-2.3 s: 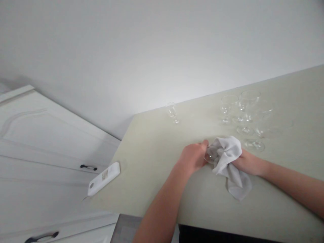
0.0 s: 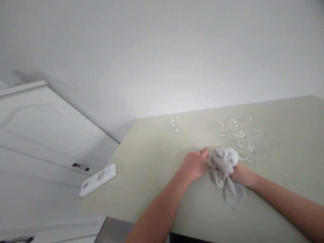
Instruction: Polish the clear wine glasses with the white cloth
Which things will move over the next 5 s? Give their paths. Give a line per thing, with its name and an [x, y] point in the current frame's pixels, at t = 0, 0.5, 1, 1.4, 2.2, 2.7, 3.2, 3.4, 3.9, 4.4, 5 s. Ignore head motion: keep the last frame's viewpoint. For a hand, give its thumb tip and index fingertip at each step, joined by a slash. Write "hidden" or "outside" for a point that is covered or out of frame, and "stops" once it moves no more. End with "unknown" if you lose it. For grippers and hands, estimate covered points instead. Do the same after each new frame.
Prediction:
left hand: [208, 162]/[206, 156] [204, 162]/[205, 158] [205, 162]/[206, 157] [207, 160]/[207, 155] [208, 156]/[208, 153] [210, 158]/[209, 153] [209, 163]/[208, 155] [211, 163]/[208, 155] [210, 165]/[209, 156] [210, 168]/[209, 157] [210, 168]/[209, 157]

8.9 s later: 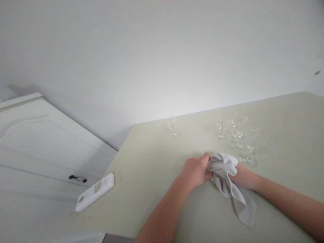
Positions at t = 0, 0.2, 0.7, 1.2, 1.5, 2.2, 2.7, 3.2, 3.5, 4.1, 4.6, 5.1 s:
right hand: [212, 170]/[207, 170] [212, 170]/[207, 169] [212, 170]/[204, 168] [212, 169]/[205, 169] [213, 169]/[208, 170] [213, 169]/[210, 177] [213, 169]/[210, 175] [212, 170]/[209, 175] [212, 170]/[208, 175] [213, 171]/[207, 171] stops

